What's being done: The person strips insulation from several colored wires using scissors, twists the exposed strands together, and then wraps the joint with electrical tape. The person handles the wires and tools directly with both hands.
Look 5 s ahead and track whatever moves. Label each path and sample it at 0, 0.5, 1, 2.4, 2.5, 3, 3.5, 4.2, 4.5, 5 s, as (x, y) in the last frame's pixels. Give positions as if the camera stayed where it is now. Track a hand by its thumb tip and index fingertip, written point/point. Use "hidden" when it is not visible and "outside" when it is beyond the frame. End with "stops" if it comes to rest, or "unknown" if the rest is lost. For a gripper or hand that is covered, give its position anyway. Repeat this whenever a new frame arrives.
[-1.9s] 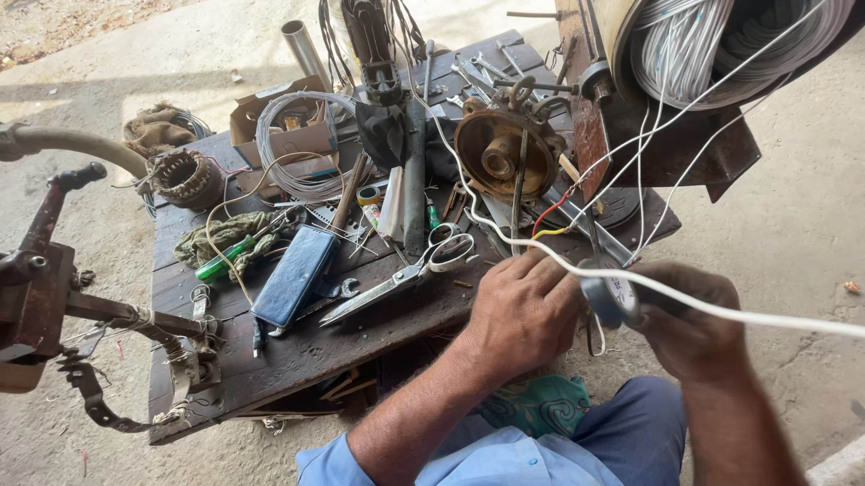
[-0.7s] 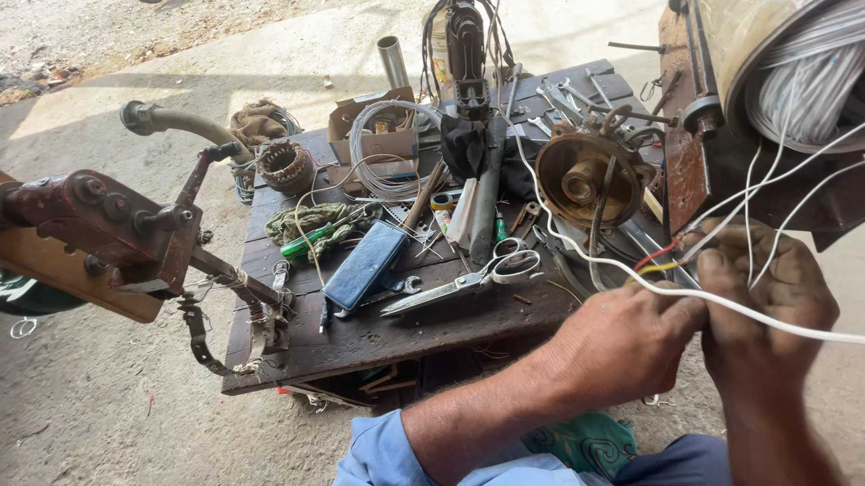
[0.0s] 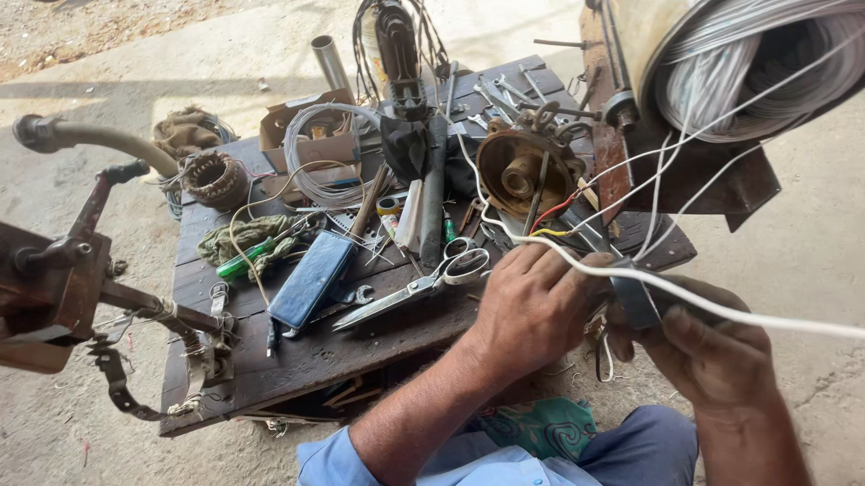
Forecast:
black electrical tape roll: (635, 297) (643, 290) (635, 261) (657, 287) (664, 290) (664, 298) (664, 304) (694, 218) (643, 251) (634, 319)
red, yellow and blue wires with white leads: (549, 232) (536, 212) (539, 219) (532, 217) (532, 217) (531, 220) (532, 213) (545, 223) (549, 222) (542, 228)
left hand: (591, 295)/(608, 260) (606, 293)/(627, 258) (618, 304)/(639, 274) (616, 294)/(628, 276) (613, 293)/(633, 270) (615, 295)/(629, 280) (623, 289)/(631, 278) (618, 302)/(642, 289) (635, 299)/(628, 295) (634, 297)/(615, 298)
right hand: (676, 310)/(639, 287) (661, 258)/(634, 254) (678, 268)/(665, 241) (695, 250)/(644, 241) (697, 273)/(661, 243) (675, 281)/(666, 231) (655, 335)/(664, 285) (683, 232)/(702, 234) (693, 235)/(681, 226) (658, 298)/(648, 275)

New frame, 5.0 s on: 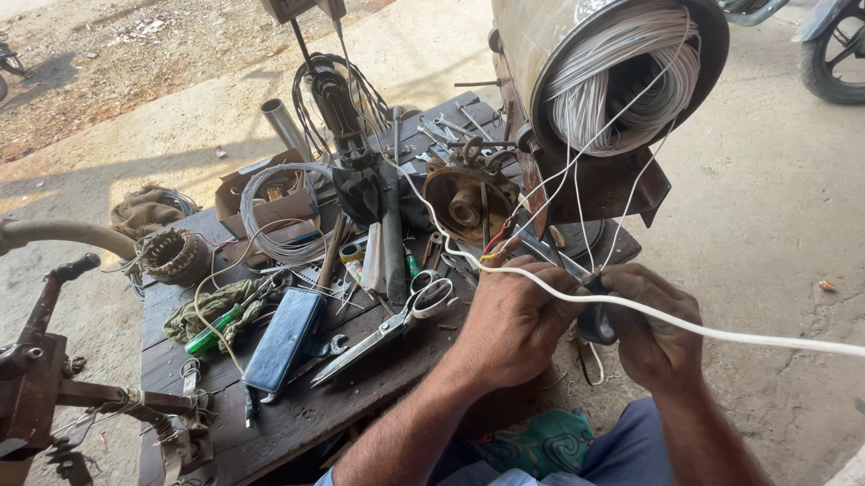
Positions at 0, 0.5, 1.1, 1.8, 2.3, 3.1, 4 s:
black electrical tape roll: (596, 321) (585, 260) (570, 266) (586, 304) (628, 280) (616, 287) (582, 228)
red, yellow and blue wires with white leads: (495, 251) (486, 253) (483, 245) (483, 239) (483, 255) (484, 245) (514, 249)
left hand: (586, 302)/(572, 305) (563, 309)/(571, 297) (570, 307)/(577, 291) (566, 291)/(569, 283) (570, 300)/(571, 278) (563, 299)/(565, 280) (593, 278)/(572, 230)
right hand: (613, 298)/(600, 277) (657, 298)/(605, 291) (609, 278)/(597, 250) (608, 280)/(576, 263) (634, 249)/(610, 270) (600, 317)/(605, 294) (589, 250)/(603, 226)

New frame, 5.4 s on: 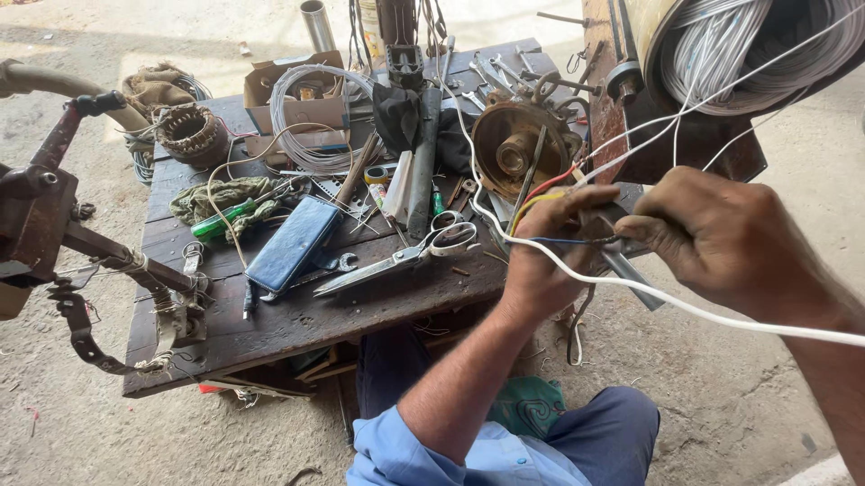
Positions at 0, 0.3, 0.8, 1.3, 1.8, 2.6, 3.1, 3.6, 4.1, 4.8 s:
black electrical tape roll: (608, 223) (631, 270) (612, 213) (616, 273) (599, 217) (589, 216) (608, 279) (585, 215) (596, 282) (606, 281)
red, yellow and blue wires with white leads: (538, 203) (542, 207) (546, 212) (542, 208) (547, 213) (541, 209) (544, 208) (542, 210) (542, 213) (552, 226)
left hand: (609, 226)/(615, 184) (625, 250)/(629, 240) (607, 272)/(584, 195) (616, 263)/(623, 264) (604, 268)/(584, 190) (580, 259)/(568, 191) (596, 269)/(606, 248) (567, 248)/(573, 203) (592, 275)/(601, 274) (596, 308)/(603, 246)
right hand: (625, 240)/(646, 208) (645, 247)/(631, 229) (626, 247)/(644, 228) (646, 255)/(627, 236) (606, 241)/(642, 231) (611, 254)/(621, 231) (611, 260)/(597, 241) (592, 257)/(618, 240) (622, 273)/(606, 249) (657, 244)/(677, 222)

